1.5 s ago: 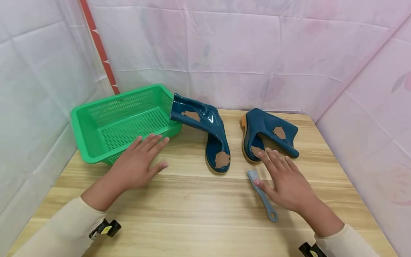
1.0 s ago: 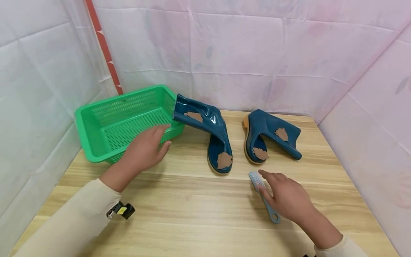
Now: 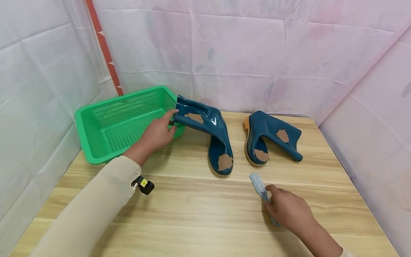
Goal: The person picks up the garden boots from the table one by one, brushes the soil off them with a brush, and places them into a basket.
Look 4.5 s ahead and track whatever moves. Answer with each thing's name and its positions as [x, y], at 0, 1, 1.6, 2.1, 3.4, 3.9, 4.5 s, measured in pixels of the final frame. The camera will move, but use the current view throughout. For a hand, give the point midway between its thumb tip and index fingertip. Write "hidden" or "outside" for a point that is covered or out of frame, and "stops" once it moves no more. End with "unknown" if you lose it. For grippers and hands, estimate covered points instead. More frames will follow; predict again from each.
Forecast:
dark teal rubber boot: [212, 130] [213, 128] [211, 135] [210, 145] stops
light blue brush: [264, 196] [265, 195] [265, 194] [261, 186] [234, 178] [232, 185] [235, 177]
brown soil patch: [225, 162] [226, 163] [222, 169] [215, 184] stops
brown soil patch: hidden hidden [202, 118] [203, 128] hidden hidden hidden
left hand: [179, 117] [195, 106] [208, 102] [210, 112] [216, 111] stops
right hand: [271, 199] [275, 201] [273, 203] [268, 191] [239, 181] [237, 188] [241, 181]

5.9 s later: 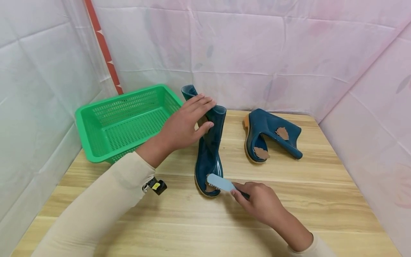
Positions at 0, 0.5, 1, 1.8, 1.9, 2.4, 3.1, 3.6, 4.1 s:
light blue brush: [230, 187] [235, 175] [230, 187] [234, 177] [231, 181] [234, 192] [244, 206] stops
brown soil patch: [212, 186] [212, 186] [212, 186] [215, 185] [214, 186] [212, 190] [213, 207] stops
right hand: [235, 191] [241, 179] [236, 190] [241, 181] [238, 184] [239, 196] [251, 209] stops

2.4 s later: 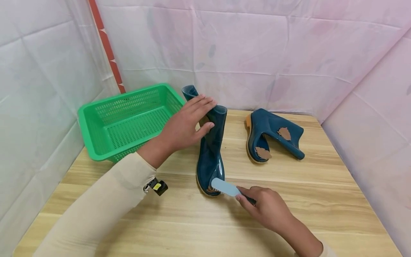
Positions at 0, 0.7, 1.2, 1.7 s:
light blue brush: [235, 191] [245, 206] stops
brown soil patch: [213, 189] [214, 206] stops
right hand: [240, 196] [252, 209] stops

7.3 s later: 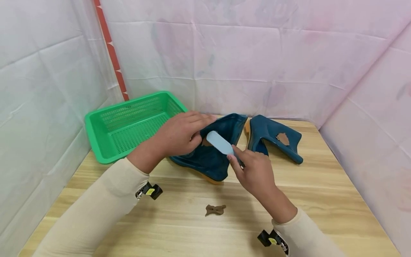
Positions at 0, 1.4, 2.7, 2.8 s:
light blue brush: [229, 150] [231, 151] [243, 153] [244, 154]
right hand: [234, 153] [238, 154] [250, 156] [250, 157]

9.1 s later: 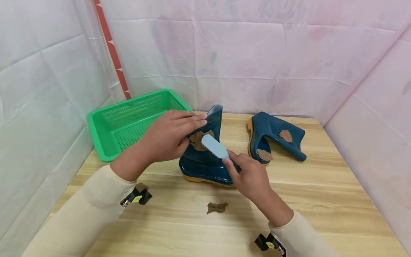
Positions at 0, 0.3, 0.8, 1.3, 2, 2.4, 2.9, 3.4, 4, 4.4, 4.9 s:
light blue brush: [223, 153] [230, 146] [224, 155] [222, 151] [231, 147] [225, 154] [228, 164] [239, 168] [246, 164] [247, 168] [251, 171]
brown soil patch: [201, 141] [201, 141] [201, 141] [201, 144] [204, 146] [200, 147] [204, 153] [211, 163] [241, 207] stops
left hand: [199, 127] [201, 127] [201, 128] [201, 129] [200, 128] [199, 128] [199, 128] [199, 128] [203, 123] [205, 122] [205, 119]
right hand: [229, 158] [234, 150] [231, 158] [229, 154] [236, 152] [231, 158] [235, 168] [247, 171] [254, 168] [256, 170] [259, 174]

